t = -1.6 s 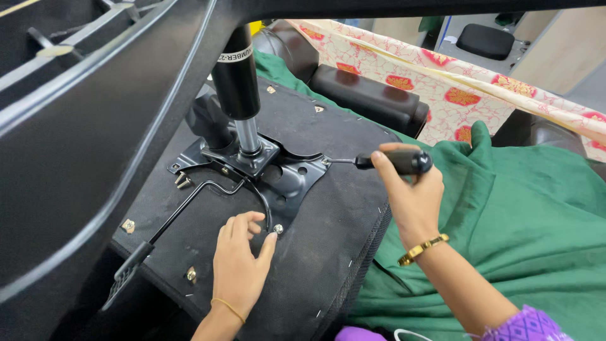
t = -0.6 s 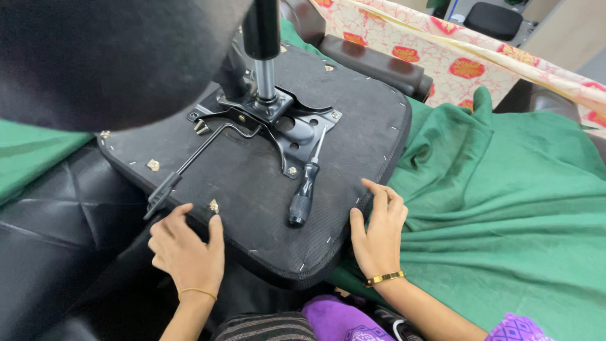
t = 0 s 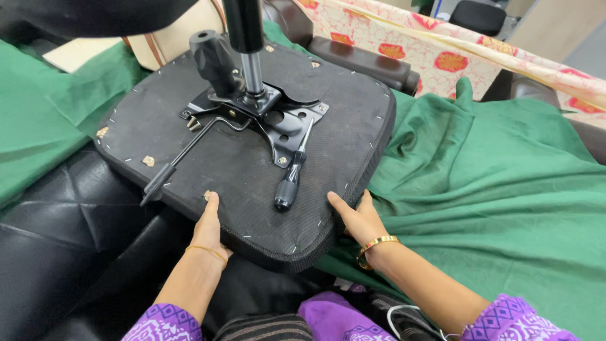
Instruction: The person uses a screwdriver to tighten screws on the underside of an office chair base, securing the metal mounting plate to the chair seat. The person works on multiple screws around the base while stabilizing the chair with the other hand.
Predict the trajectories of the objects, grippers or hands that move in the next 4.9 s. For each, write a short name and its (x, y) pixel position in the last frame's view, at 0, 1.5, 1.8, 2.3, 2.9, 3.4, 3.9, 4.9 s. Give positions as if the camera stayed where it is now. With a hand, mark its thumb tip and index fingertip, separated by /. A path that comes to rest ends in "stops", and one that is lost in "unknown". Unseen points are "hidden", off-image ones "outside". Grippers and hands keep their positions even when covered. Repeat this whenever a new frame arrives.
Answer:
silver screw: (195, 126) (195, 126) (174, 122) (176, 125) hidden hidden hidden hidden
left hand: (212, 192)/(227, 206) (199, 122)/(187, 113) (170, 123)/(158, 127) (185, 134)/(168, 124) (224, 86)/(220, 88) (256, 61)/(244, 68) (254, 19)/(215, 18) (248, 29)/(229, 28)
right hand: (330, 197)/(359, 191) (306, 202)/(298, 160) (306, 204)/(298, 160) (305, 203)/(297, 158) (308, 206)/(296, 161) (311, 207)/(299, 164) (310, 208)/(298, 166) (316, 210)/(299, 168)

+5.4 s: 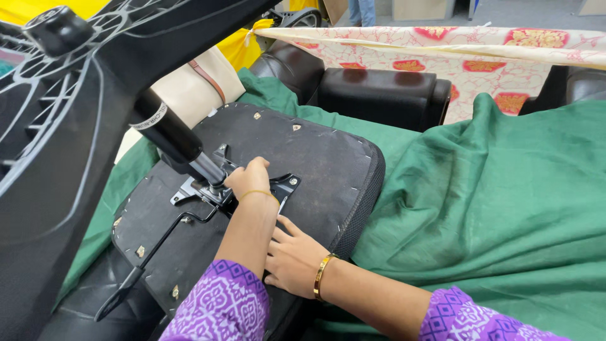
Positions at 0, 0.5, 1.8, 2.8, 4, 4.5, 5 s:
black-handled screwdriver: (283, 203) (264, 259) (291, 222) (291, 217) (299, 203) (298, 129) (302, 66)
black office chair: (218, 189) (226, 181) (218, 177) stops
left hand: (262, 161)/(246, 177) (185, 113)/(156, 121) (285, 119)/(284, 119) (295, 116)/(294, 113) (275, 114)/(262, 108) (233, 204)/(225, 194) (256, 248)/(226, 210)
right hand: (269, 280)/(259, 261) (272, 277)/(256, 266) (290, 237)/(273, 228) (290, 227)/(273, 224) (289, 225)/(277, 217) (292, 134)/(284, 124) (281, 75)/(290, 23)

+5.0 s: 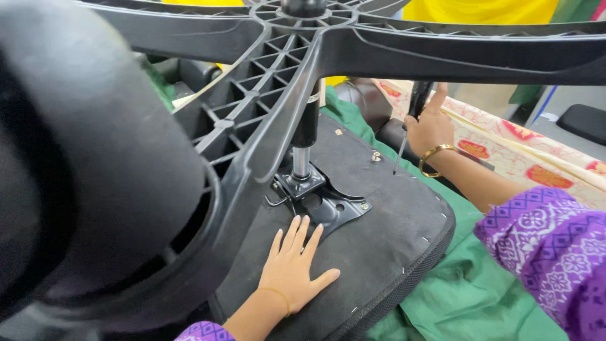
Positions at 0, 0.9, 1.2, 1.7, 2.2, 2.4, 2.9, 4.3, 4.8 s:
black-handled screwdriver: (412, 116) (389, 107) (390, 107) (386, 107) (383, 108) (385, 110) (395, 115) (390, 111) (391, 108)
black office chair: (301, 185) (301, 185) (301, 185) (301, 185) (296, 185) (294, 183) (304, 208) (300, 187) (301, 184)
left hand: (339, 273)/(319, 223) (336, 273)/(319, 229) (335, 273)/(317, 230) (312, 229)/(290, 198) (296, 137)/(274, 128) (289, 119)/(265, 109) (282, 101)/(252, 88) (314, 78)/(266, 80) (314, 193)/(284, 172)
right hand: (409, 120)/(445, 82) (392, 83)/(402, 82) (389, 70)/(404, 76) (386, 81)/(398, 84) (390, 88)/(390, 90) (392, 90)/(393, 82) (401, 104)/(398, 82) (391, 92)/(400, 88) (387, 86)/(401, 84)

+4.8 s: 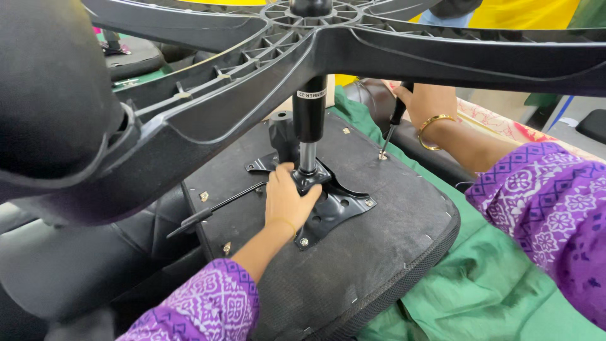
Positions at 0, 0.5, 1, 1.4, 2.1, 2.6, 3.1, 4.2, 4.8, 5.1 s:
black-handled screwdriver: (398, 112) (386, 111) (396, 110) (384, 113) (386, 113) (391, 113) (393, 115) (395, 114) (389, 114) (388, 113)
left hand: (319, 189)/(291, 167) (308, 201)/(287, 176) (307, 230)/(289, 202) (306, 227)/(289, 206) stops
right hand: (395, 91)/(409, 89) (394, 98)/(401, 92) (395, 86)/(406, 85) (381, 82)/(396, 85) (381, 87)/(400, 90) (399, 88)/(403, 90) (389, 93)/(405, 93) (393, 85)/(406, 85) (389, 86)/(389, 75) (387, 91)/(393, 89)

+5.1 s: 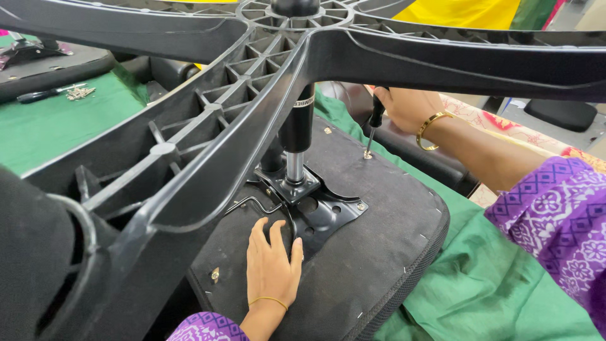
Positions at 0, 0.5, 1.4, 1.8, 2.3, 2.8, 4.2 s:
black-handled screwdriver: (377, 114) (377, 112) (380, 113) (384, 114) (387, 118) (387, 120) (387, 113)
left hand: (298, 241)/(279, 222) (299, 240)/(279, 221) (302, 241)/(282, 222) (299, 242)/(280, 222) (300, 240)/(280, 219) (317, 117)/(291, 106) (314, 117)/(282, 119)
right hand: (376, 91)/(381, 88) (375, 85)/(382, 91) (376, 93)/(392, 93) (387, 91)/(394, 92) (392, 97)/(396, 105) (393, 103)/(384, 96) (389, 92)/(392, 91)

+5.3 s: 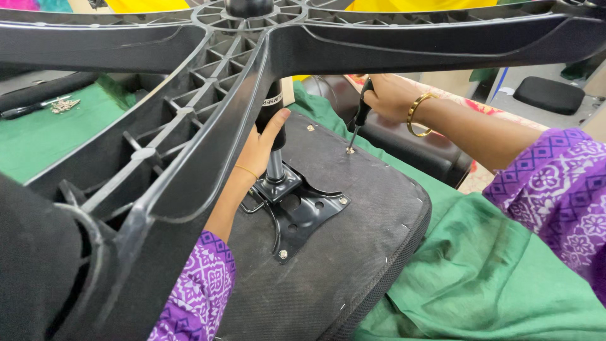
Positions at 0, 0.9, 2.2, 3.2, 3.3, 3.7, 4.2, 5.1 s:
left hand: (288, 115)/(261, 114) (286, 113)/(260, 117) (288, 115)/(262, 108) (288, 114)/(265, 128) (287, 117)/(264, 134) (287, 114)/(263, 123) (289, 116)/(263, 133) (287, 114)/(260, 120)

